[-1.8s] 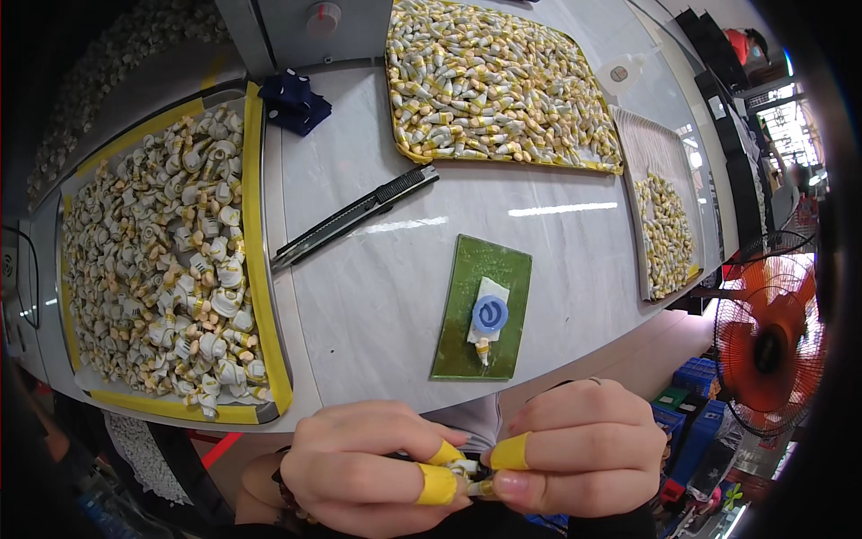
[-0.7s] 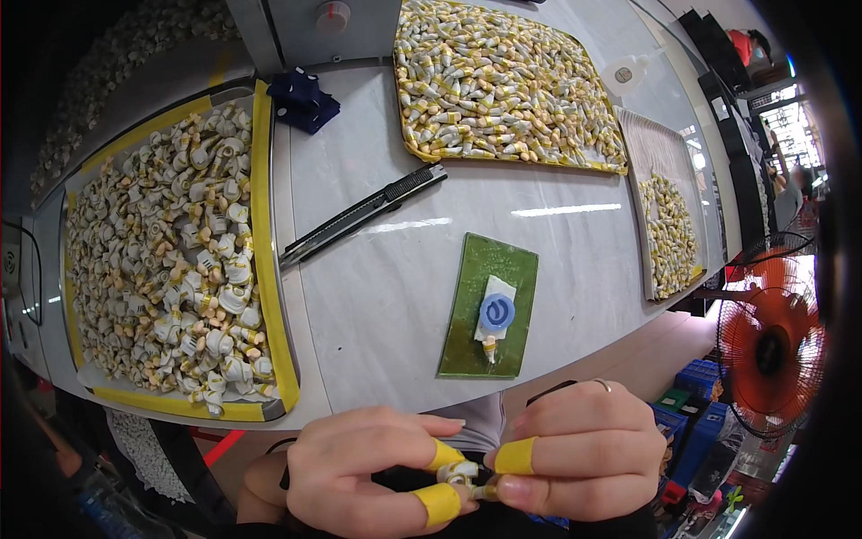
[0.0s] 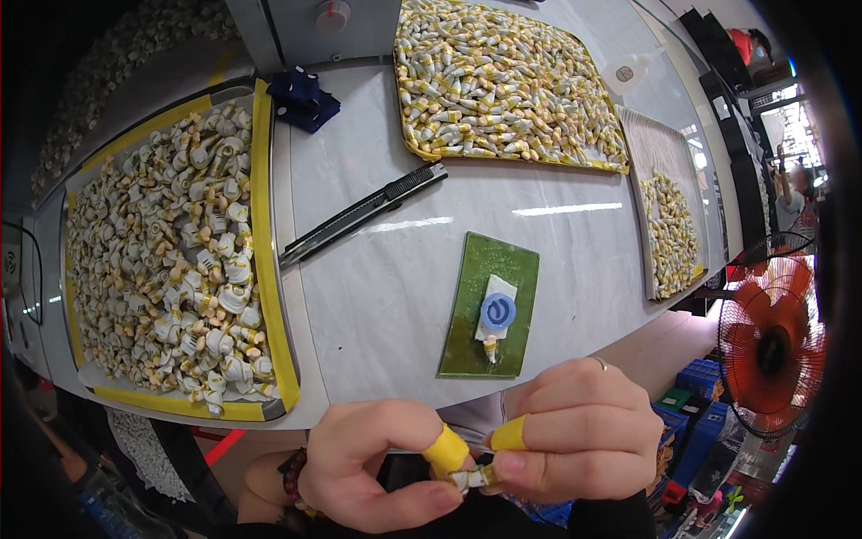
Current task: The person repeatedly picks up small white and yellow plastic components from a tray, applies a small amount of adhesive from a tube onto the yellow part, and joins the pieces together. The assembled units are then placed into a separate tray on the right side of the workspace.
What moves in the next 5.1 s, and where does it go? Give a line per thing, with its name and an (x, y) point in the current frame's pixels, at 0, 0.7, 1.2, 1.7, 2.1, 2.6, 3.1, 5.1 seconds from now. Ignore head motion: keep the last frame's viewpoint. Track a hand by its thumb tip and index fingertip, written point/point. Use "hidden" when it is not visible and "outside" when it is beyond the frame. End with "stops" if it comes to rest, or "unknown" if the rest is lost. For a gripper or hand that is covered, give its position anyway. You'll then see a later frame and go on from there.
white figurine torso: (459, 478) (455, 486) (456, 476) (417, 431) (416, 466) (384, 492) (386, 499) (456, 486)
small white and yellow figurine arm: (485, 476) (487, 474) (461, 458) (439, 443) (414, 483) (395, 514) (390, 515) (469, 492)
left hand: (448, 492)/(442, 447) (478, 503)/(468, 451) (441, 498)/(474, 457) (382, 446)/(445, 412) (408, 510)/(445, 451) (382, 529)/(406, 464) (373, 537)/(395, 480) (464, 488)/(454, 461)
right hand: (480, 462)/(501, 459) (475, 486)/(507, 463) (534, 469)/(535, 472) (658, 228)/(657, 219) (658, 227)/(659, 220) (657, 224)/(659, 216) (684, 233)/(680, 223) (484, 471)/(475, 460)

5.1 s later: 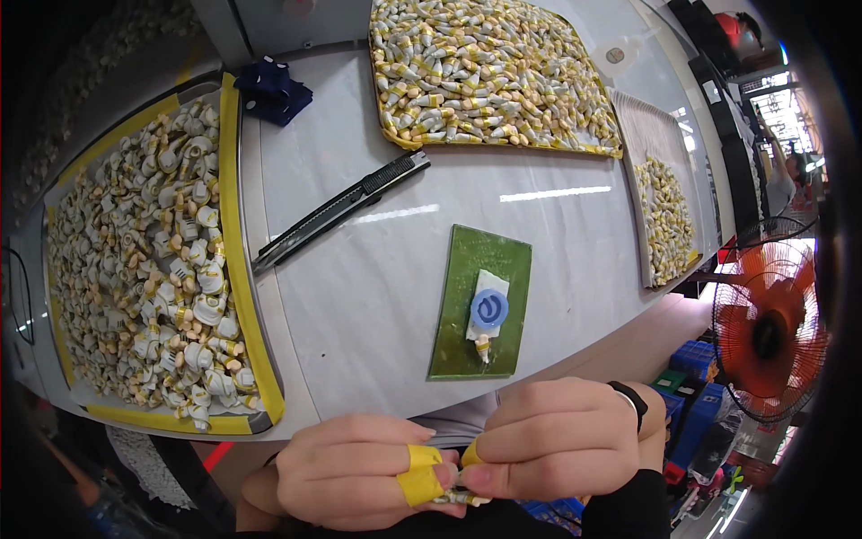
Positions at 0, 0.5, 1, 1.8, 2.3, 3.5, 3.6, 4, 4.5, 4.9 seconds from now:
white figurine torso: (454, 493) (456, 491) (432, 455) (449, 458) (454, 459) (467, 486) (468, 487) (472, 494) (473, 495) (209, 433)
small white and yellow figurine arm: (467, 499) (468, 497) (446, 473) (461, 480) (466, 479) (486, 508) (488, 510) (497, 518) (494, 517) (236, 446)
small white and yellow figurine arm: (459, 478) (462, 476) (427, 464) (447, 456) (447, 458) (472, 493) (474, 494) (492, 502) (493, 503) (228, 431)
left hand: (462, 493)/(450, 469) (467, 491)/(451, 464) (446, 500)/(439, 430) (441, 485)/(454, 448) (463, 487)/(459, 441) (472, 505)/(468, 472) (473, 506)/(468, 472) (487, 511)/(480, 466) (482, 503)/(477, 471) (239, 458)/(203, 410)
right hand: (482, 477)/(471, 469) (482, 474)/(475, 466) (475, 477)/(479, 468) (463, 483)/(464, 458) (475, 484)/(487, 462) (484, 504)/(483, 483) (484, 501)/(484, 483) (485, 500)/(490, 487) (473, 499)/(493, 487) (521, 509)/(537, 462)

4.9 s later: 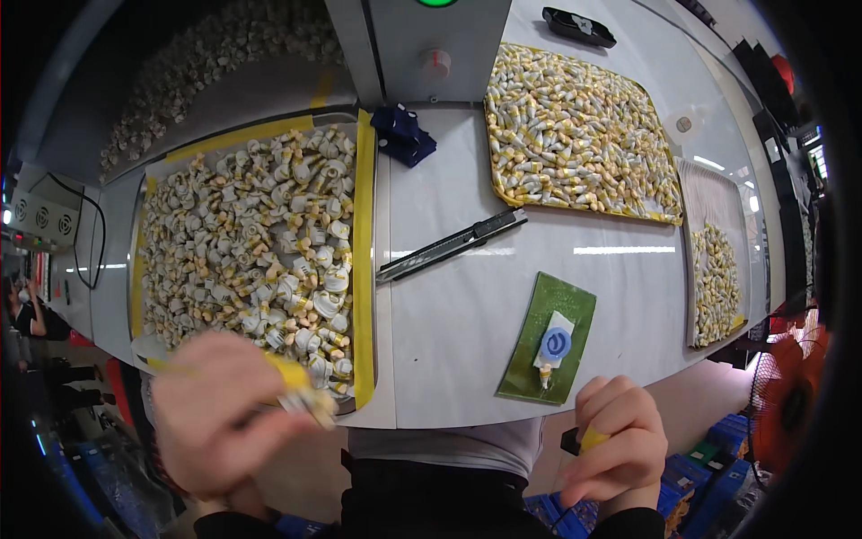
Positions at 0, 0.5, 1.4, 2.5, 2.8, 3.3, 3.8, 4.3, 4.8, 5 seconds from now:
white figurine torso: hidden hidden hidden (461, 454) (488, 451) (508, 464) (515, 465) (515, 464) (492, 465) (482, 463)
small white and yellow figurine arm: hidden hidden hidden (561, 353) (565, 373) (557, 404) (547, 438) (533, 474) (509, 483) (490, 481)
left hand: (320, 428)/(305, 380) (188, 120)/(182, 103) (441, 477)/(463, 469) (427, 469)/(490, 441) (474, 453)/(507, 442) (494, 444)/(518, 461) (502, 445)/(520, 462) (518, 479)/(516, 443) (499, 500)/(510, 447) (480, 483)/(491, 445)
right hand: (547, 511)/(569, 473) (599, 471)/(616, 452) (637, 196)/(636, 188) (590, 373)/(577, 349) (586, 389)/(576, 371) (533, 449)/(528, 441) (538, 450)/(534, 434) (554, 471)/(557, 465) (683, 410)/(702, 389) (736, 259)/(738, 245)

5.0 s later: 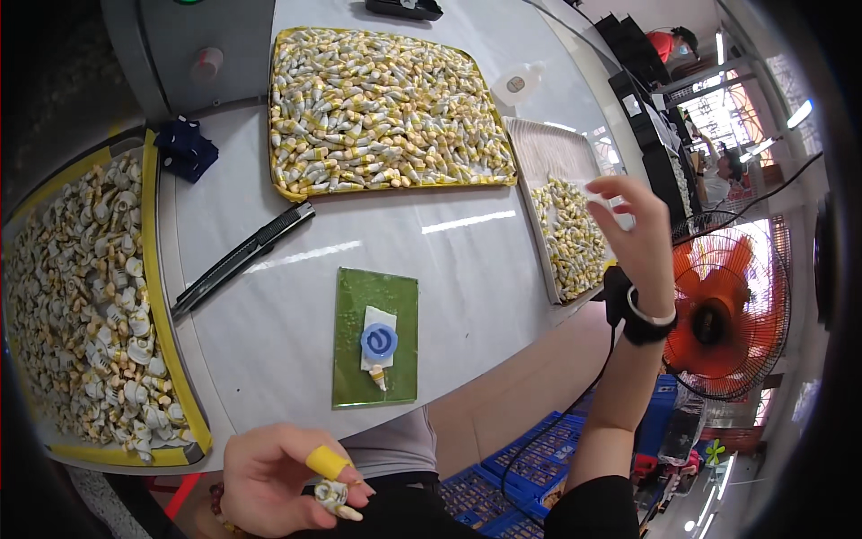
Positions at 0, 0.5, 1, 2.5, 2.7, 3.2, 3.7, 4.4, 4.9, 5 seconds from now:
white figurine torso: (331, 495) (319, 492) (331, 502) (378, 503) (376, 504) (386, 507) (387, 511) (357, 488) (373, 499) (371, 493)
small white and yellow figurine arm: (349, 512) (337, 510) (353, 522) (404, 512) (402, 513) (408, 518) (408, 521) (370, 506) (389, 518) (385, 512)
small white and yellow figurine arm: hidden hidden (403, 349) (393, 492) (399, 494) (393, 498) (390, 499) (356, 489) (377, 500) (375, 494)
left hand: (332, 519)/(340, 470) (313, 525)/(328, 470) (338, 534)/(341, 477) (392, 514)/(368, 479) (392, 515)/(369, 481) (392, 517)/(365, 493) (394, 513)/(366, 489) (358, 502)/(359, 472) (373, 510)/(369, 486) (371, 507)/(367, 483)
right hand: (595, 208)/(595, 194) (576, 200)/(578, 191) (445, 364)/(420, 341) (393, 493)/(413, 489) (403, 496)/(419, 492) (389, 498)/(409, 491) (384, 494)/(408, 494) (381, 496)/(368, 484) (385, 512)/(384, 493) (385, 509)/(380, 491)

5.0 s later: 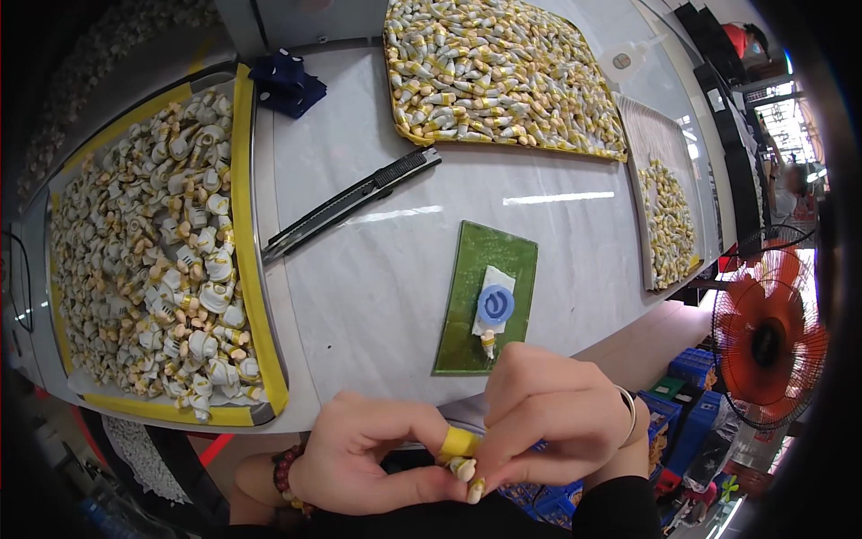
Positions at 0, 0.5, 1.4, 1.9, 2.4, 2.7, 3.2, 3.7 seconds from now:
white figurine torso: (462, 469) (465, 471) (299, 477) hidden hidden hidden hidden hidden
small white and yellow figurine arm: (475, 490) (482, 492) (322, 499) hidden hidden hidden hidden hidden
small white and yellow figurine arm: (466, 470) (472, 474) (314, 481) hidden hidden hidden hidden hidden
white figurine torso: hidden hidden hidden hidden (30, 169) (78, 286) (412, 496) (405, 485)
left hand: (459, 484)/(459, 458) (460, 487)/(450, 461) (302, 488)/(279, 442) (83, 106)/(77, 97) (34, 163)/(46, 124) outside (412, 528)/(442, 479) (388, 521)/(428, 457)
right hand: (477, 487)/(480, 468) (482, 485)/(485, 468) (489, 496)/(502, 448) (592, 445)/(601, 407) (651, 258)/(667, 234) (579, 144)/(581, 136) (592, 130)/(596, 125) (557, 302)/(553, 290)

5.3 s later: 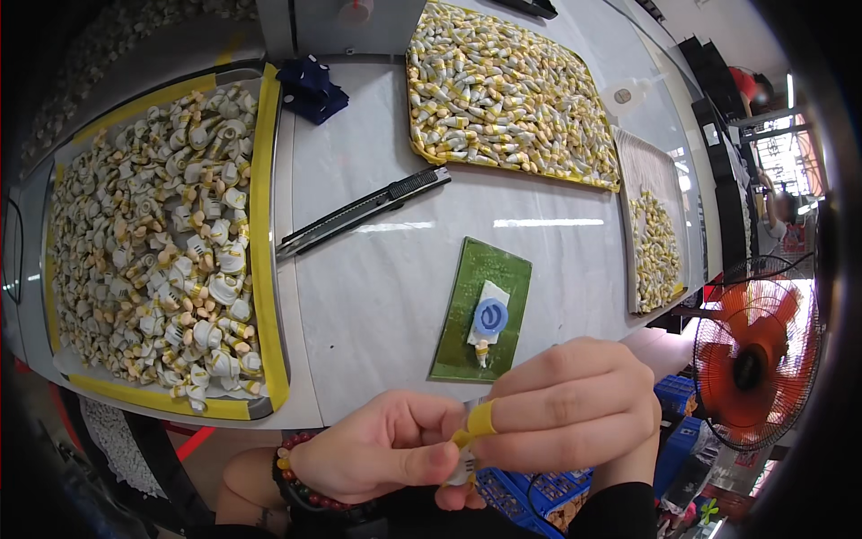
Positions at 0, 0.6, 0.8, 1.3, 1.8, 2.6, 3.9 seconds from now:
white figurine torso: (461, 464) (453, 443) (455, 452) (452, 467) (411, 444) (418, 460) (460, 481)
small white and yellow figurine arm: hidden (474, 450) (475, 466) (480, 477) (430, 455) (439, 477) (482, 490)
small white and yellow figurine arm: hidden hidden hidden hidden hidden (517, 330) (474, 468)
left hand: (446, 452)/(483, 459) (445, 471)/(459, 432) (454, 479)/(456, 430) (461, 487)/(458, 445) (420, 474)/(416, 422) (423, 493)/(428, 439) (456, 500)/(459, 474)
right hand: (492, 435)/(488, 443) (499, 436)/(485, 427) (502, 453)/(494, 451) (523, 451)/(519, 458) (642, 237)/(638, 223) (551, 336)/(540, 323) (473, 463)/(499, 462)

